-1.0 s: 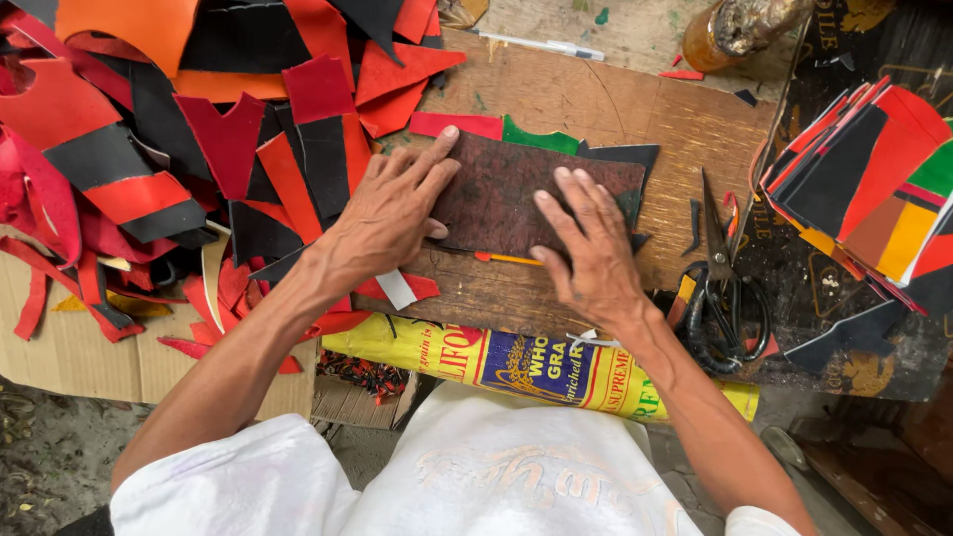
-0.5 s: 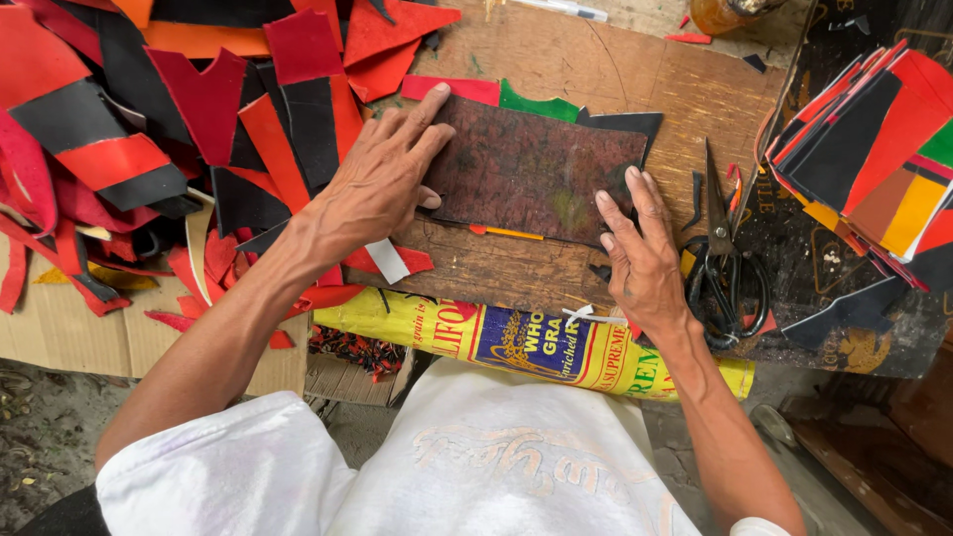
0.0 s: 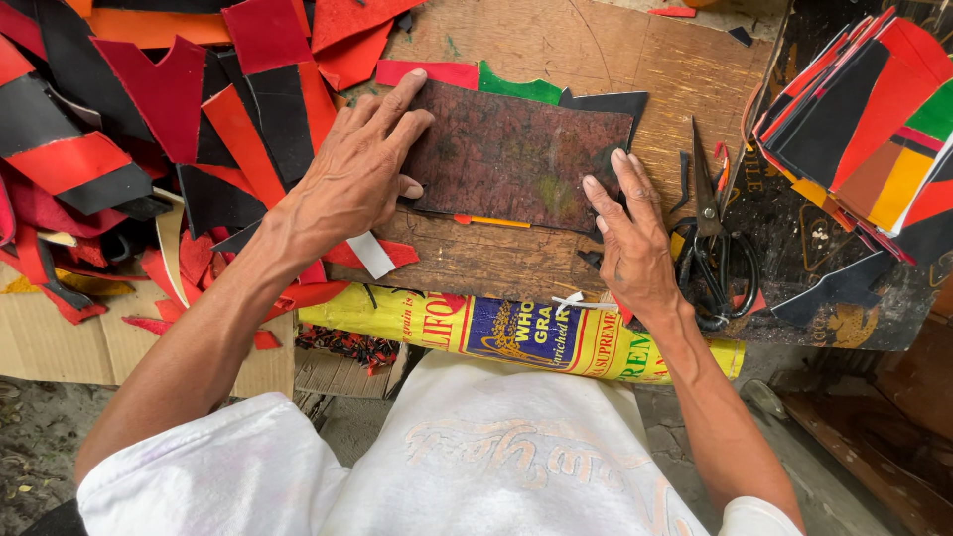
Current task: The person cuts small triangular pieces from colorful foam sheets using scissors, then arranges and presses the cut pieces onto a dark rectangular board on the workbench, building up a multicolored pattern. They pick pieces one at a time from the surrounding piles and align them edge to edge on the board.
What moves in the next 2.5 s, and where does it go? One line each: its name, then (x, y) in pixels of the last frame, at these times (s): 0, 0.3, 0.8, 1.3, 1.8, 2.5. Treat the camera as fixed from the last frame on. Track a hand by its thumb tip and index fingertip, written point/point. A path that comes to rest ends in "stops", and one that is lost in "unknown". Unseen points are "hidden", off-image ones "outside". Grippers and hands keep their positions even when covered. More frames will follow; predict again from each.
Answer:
left hand: (414, 194)/(425, 125) (414, 194)/(427, 124) (433, 196)/(437, 132) (434, 198)/(447, 117) (440, 197)/(450, 115) (419, 190)/(445, 115)
right hand: (605, 222)/(585, 182) (605, 220)/(587, 181) (583, 191)/(591, 166) (558, 177)/(588, 95) (561, 175)/(586, 96) (590, 192)/(608, 130)

